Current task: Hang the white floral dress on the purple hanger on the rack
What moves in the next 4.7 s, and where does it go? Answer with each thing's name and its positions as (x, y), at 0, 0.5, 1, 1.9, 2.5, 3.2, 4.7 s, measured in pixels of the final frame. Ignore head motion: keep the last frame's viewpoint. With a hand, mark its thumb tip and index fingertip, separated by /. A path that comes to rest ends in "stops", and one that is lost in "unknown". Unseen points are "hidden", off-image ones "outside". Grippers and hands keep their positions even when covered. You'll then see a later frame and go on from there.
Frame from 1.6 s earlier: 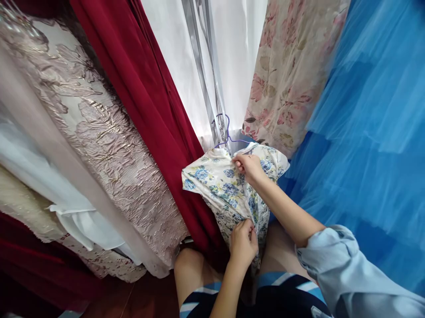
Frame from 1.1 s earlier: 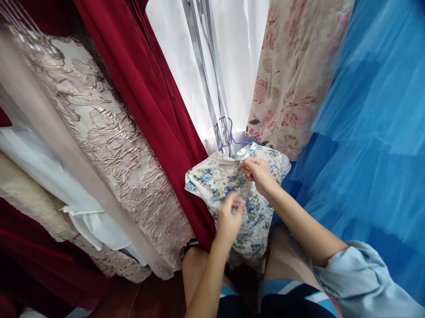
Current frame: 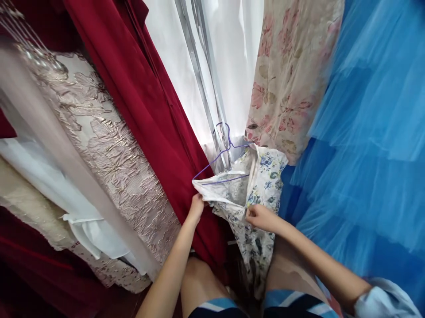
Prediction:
white floral dress: (252, 205) (252, 201) (254, 205) (257, 262) (234, 210) (240, 211) (234, 211)
left hand: (210, 192)/(210, 194) (244, 185)/(247, 191) (238, 202)/(247, 186) (233, 229)/(236, 231) (191, 184)/(188, 185) (210, 168)/(210, 162) (209, 158)/(211, 155)
right hand: (247, 218)/(249, 218) (238, 206)/(241, 194) (247, 222)/(245, 220) (269, 298)/(269, 281) (256, 174)/(250, 163) (269, 173)/(264, 168) unknown

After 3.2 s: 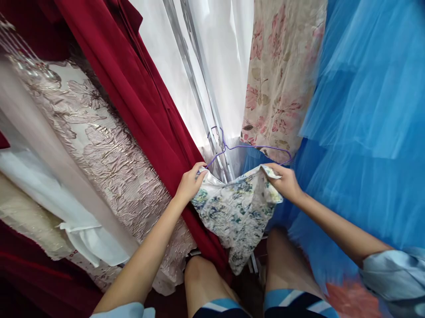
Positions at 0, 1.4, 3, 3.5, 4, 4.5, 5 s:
white floral dress: (238, 212) (232, 213) (217, 213) (210, 217) (221, 215) (226, 203) (228, 208)
purple wire hanger: (234, 155) (223, 159) hidden hidden (219, 165) stops
left hand: (207, 171)/(207, 165) (205, 161)/(208, 158) unknown

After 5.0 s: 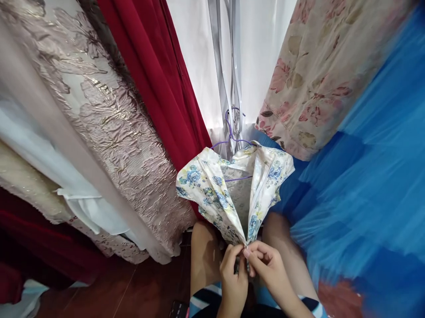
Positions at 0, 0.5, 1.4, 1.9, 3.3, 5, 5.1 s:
white floral dress: (236, 196) (236, 196) (244, 187) (242, 190) (231, 198) (244, 195) (247, 197)
left hand: (243, 254)/(247, 249) (253, 256)/(254, 257) (264, 252)/(267, 251) (255, 254)/(259, 254) (243, 250)/(245, 249) (202, 182)/(199, 184) (217, 194)/(213, 195)
right hand: (245, 251)/(246, 259) (254, 257)/(260, 268) (271, 246)/(273, 260) (266, 248)/(264, 260) (239, 167)/(237, 172) (244, 226)/(244, 229) (246, 229)/(247, 233)

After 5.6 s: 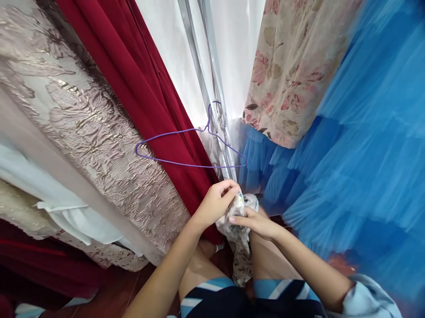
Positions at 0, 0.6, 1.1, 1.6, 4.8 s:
white floral dress: (238, 225) (258, 245) (264, 238) (259, 255) (187, 222)
left hand: (240, 188)/(240, 195) (253, 294)/(251, 242) (251, 290)/(238, 240) (214, 257)/(221, 253) unknown
right hand: (230, 226)/(223, 215) (255, 193)/(251, 200) (261, 202)/(258, 210) (269, 229)/(270, 236) (190, 249)/(191, 209)

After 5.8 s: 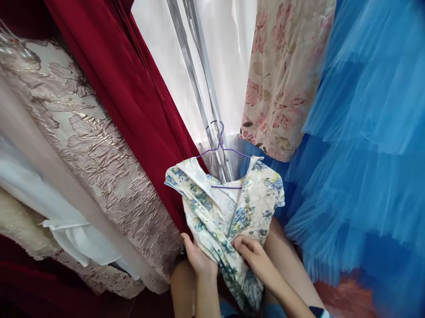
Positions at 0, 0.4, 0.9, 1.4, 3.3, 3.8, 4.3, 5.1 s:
white floral dress: (224, 216) (229, 216) (226, 216) (232, 218) (231, 194) (242, 196) (251, 191) (239, 241)
right hand: (235, 244)/(233, 251) (237, 241)/(241, 241) (237, 235)/(239, 236) (239, 252)/(243, 259) (235, 182)/(239, 189) (240, 211)/(242, 216) unknown

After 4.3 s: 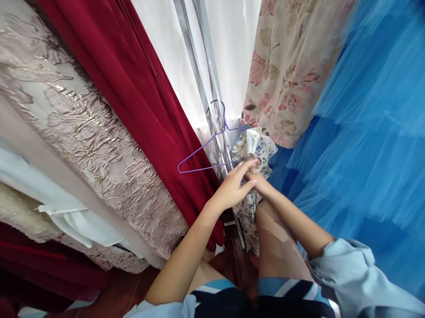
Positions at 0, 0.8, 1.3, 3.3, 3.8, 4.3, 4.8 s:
white floral dress: (252, 177) (238, 225) (224, 214) (242, 179) (139, 212) (211, 207) (216, 203)
purple wire hanger: (222, 145) (222, 145) (222, 145) (239, 117) (231, 128) (222, 139) (215, 148)
left hand: (254, 181)/(259, 163) (223, 215)/(225, 213) (175, 179)/(182, 180) (195, 134)/(196, 132) unknown

